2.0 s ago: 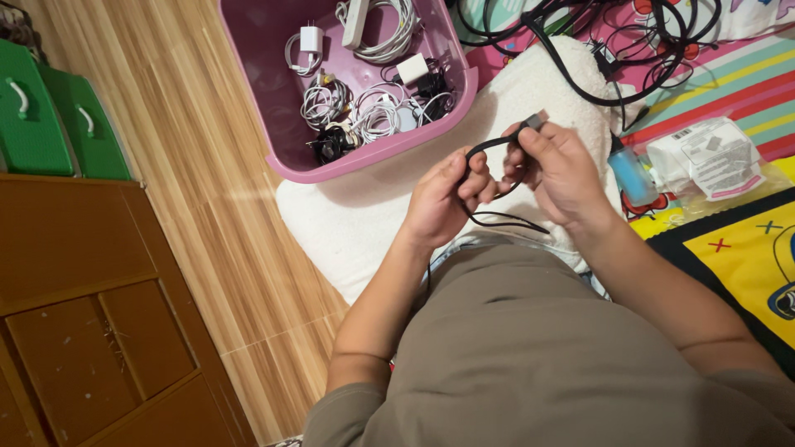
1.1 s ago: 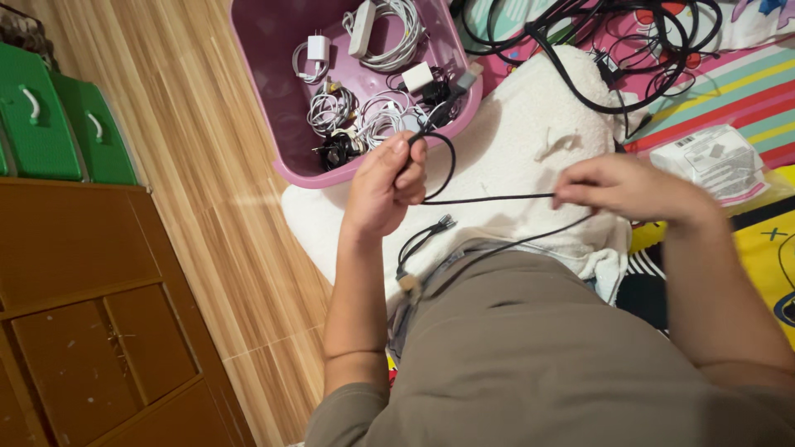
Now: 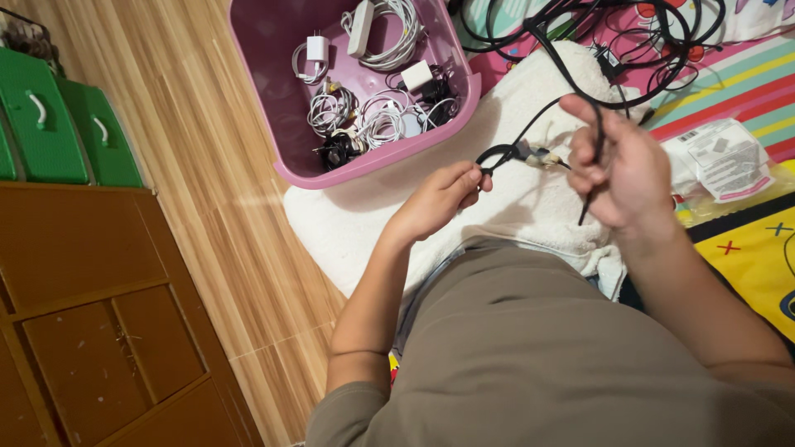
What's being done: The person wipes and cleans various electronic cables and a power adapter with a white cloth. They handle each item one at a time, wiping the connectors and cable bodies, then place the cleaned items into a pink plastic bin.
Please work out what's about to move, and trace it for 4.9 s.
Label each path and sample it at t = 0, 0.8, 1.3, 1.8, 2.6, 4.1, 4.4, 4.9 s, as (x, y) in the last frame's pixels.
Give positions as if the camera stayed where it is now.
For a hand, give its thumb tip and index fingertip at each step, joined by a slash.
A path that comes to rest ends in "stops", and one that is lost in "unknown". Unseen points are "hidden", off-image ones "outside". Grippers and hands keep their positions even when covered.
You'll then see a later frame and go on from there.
black multi-connector USB cable: (503, 155) (467, 176) (439, 162) (436, 171) (511, 181) (489, 175) stops
left hand: (479, 172)/(488, 190) (456, 142)/(471, 157) (401, 134)/(418, 147) (400, 142)/(415, 157) (490, 190)/(495, 210) (460, 163)/(480, 165) (470, 169)/(481, 178) (462, 158)/(485, 165)
right hand: (612, 115)/(571, 105) (474, 232)/(458, 227) (516, 206)/(510, 221) (619, 187)/(615, 204) (589, 133)/(558, 132) (512, 177)/(529, 116) (508, 178)/(505, 129) (515, 170)/(500, 144)

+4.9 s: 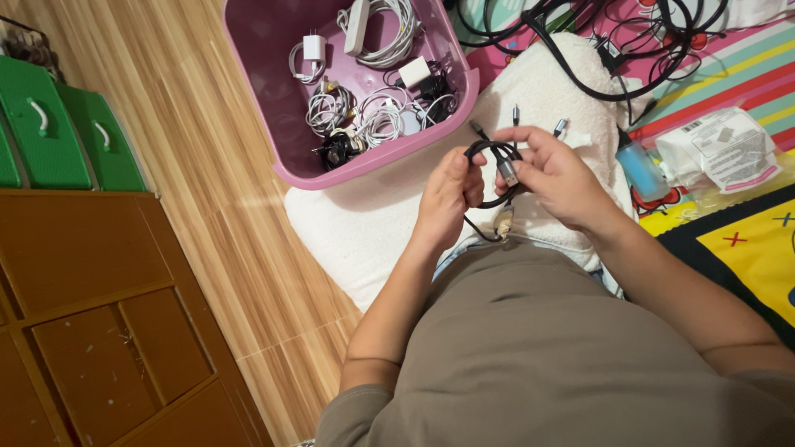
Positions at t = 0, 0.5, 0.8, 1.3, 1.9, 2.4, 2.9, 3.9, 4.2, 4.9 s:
black multi-connector USB cable: (492, 174) (493, 170) (494, 169) (480, 162) (449, 164) (477, 177) (496, 159) (482, 175) (479, 176) (383, 94)
left hand: (459, 154)/(482, 161) (473, 159)/(475, 136) (467, 155)/(483, 152) (448, 143)/(465, 149) (406, 135)/(424, 149) (459, 172)/(461, 182) (473, 155)/(484, 163) (456, 162)/(476, 159) (455, 165)/(472, 165) (359, 100)/(346, 87)
right hand: (512, 165)/(496, 138) (506, 166)/(519, 132) (530, 143)/(525, 135) (503, 172)/(486, 138) (546, 200)/(530, 183) (580, 120)/(567, 136) (503, 185)/(499, 164) (514, 164)/(517, 101) (493, 165)/(469, 141) (388, 70)/(378, 46)

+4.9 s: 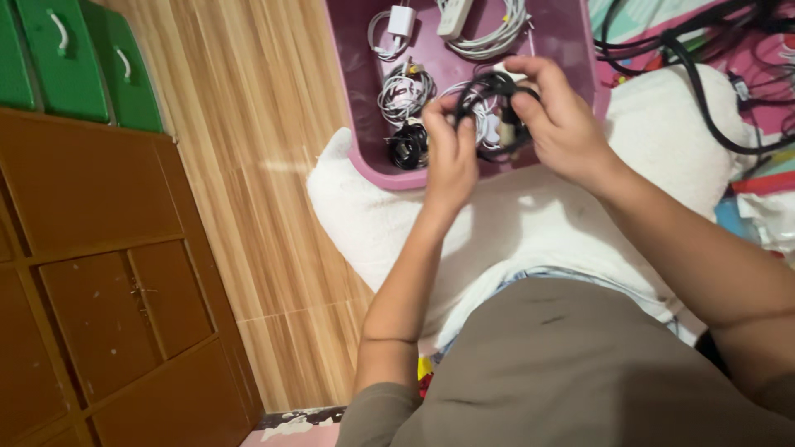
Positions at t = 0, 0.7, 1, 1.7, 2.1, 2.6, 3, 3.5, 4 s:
black multi-connector USB cable: (493, 114) (467, 97) (465, 119) (456, 142) (461, 145) (460, 132) stops
left hand: (466, 116)/(455, 98) (457, 118)/(451, 113) (453, 140)/(434, 142) (415, 123)/(421, 118) (421, 128)/(426, 130) (422, 105)/(422, 99) (497, 109)/(501, 84) (703, 147)/(716, 130) (763, 157)/(783, 142)
right hand: (518, 97)/(512, 67) (447, 67)/(439, 69) (442, 98)/(433, 96) (441, 113)/(441, 112) (438, 123)/(428, 121) (463, 82)/(448, 76) (558, 127)/(533, 110) outside (760, 67)/(755, 57)

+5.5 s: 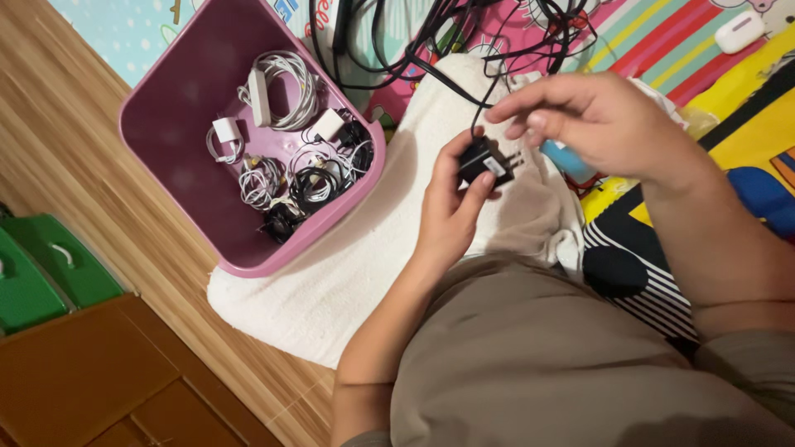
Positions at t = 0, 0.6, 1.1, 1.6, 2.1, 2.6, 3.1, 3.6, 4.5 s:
black power adapter with cord: (484, 165) (528, 219) (544, 206) (548, 202) (545, 226) (546, 228) (536, 223) (532, 228) (539, 220)
small white wiping cloth: hidden (577, 147) (602, 176) (566, 225) (571, 222) (567, 212) (576, 233) (566, 235) (570, 247)
left hand: (491, 176)/(476, 132) (539, 224)/(538, 197) (543, 231)/(548, 182) (567, 248)/(553, 182) (570, 266)/(548, 210) (571, 266)/(552, 210) (573, 258)/(550, 208) (559, 262)/(552, 219) (557, 258)/(541, 207)
right hand: (535, 119)/(506, 113) (587, 155)/(585, 141) (611, 165)/(594, 162) (566, 232)/(573, 187) (573, 226)/(540, 202) (569, 204)/(548, 200) (576, 241)/(544, 193) (566, 240)/(543, 213) (569, 252)/(536, 188)

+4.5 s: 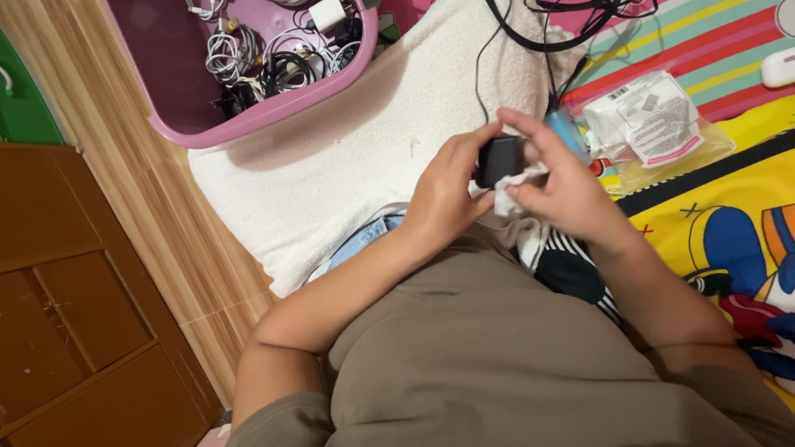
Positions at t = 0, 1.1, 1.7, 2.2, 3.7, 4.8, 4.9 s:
black power adapter with cord: (499, 163) (510, 174) (515, 157) (518, 162) (476, 177) (490, 185) (491, 185)
small white wiping cloth: (514, 191) (529, 152) (552, 123) (526, 169) (566, 116) (509, 150) (509, 146)
left hand: (494, 193)/(494, 124) (510, 193)/(515, 142) (515, 186)/(511, 134) (509, 180)/(510, 152) (478, 151)/(502, 142) (513, 212)/(498, 120) (512, 210)/(486, 112)
right hand: (509, 191)/(502, 112) (532, 138)/(513, 132) (563, 108)/(545, 96) (513, 177)/(497, 151) (561, 123)/(570, 102) (501, 162)/(505, 159) (504, 157)/(507, 156)

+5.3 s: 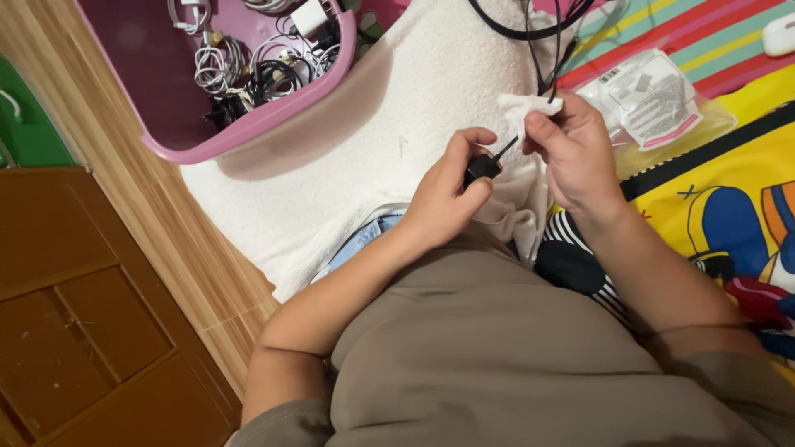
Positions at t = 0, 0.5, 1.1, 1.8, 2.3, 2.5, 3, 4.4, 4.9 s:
black power adapter with cord: (481, 171) (481, 182) (479, 184) hidden hidden hidden hidden (379, 163) (378, 179)
small white wiping cloth: (525, 112) (582, 74) (527, 115) (526, 106) (521, 122) (542, 100) (547, 87) (511, 123) (605, 66)
left hand: (485, 182)/(487, 135) (485, 197)/(500, 171) (486, 197)/(499, 165) (482, 166)/(492, 167) (477, 165)/(480, 174) (467, 166)/(468, 176) (467, 171)/(469, 180) (480, 155)/(494, 159) (472, 163)/(483, 171)
right hand: (533, 116)/(531, 112) (596, 72)/(595, 71) (532, 123)/(521, 112) (529, 115)/(527, 112) (523, 130)/(513, 124) (551, 110)/(539, 101) (554, 106)/(543, 84) (515, 135)/(505, 131) (606, 78)/(598, 72)

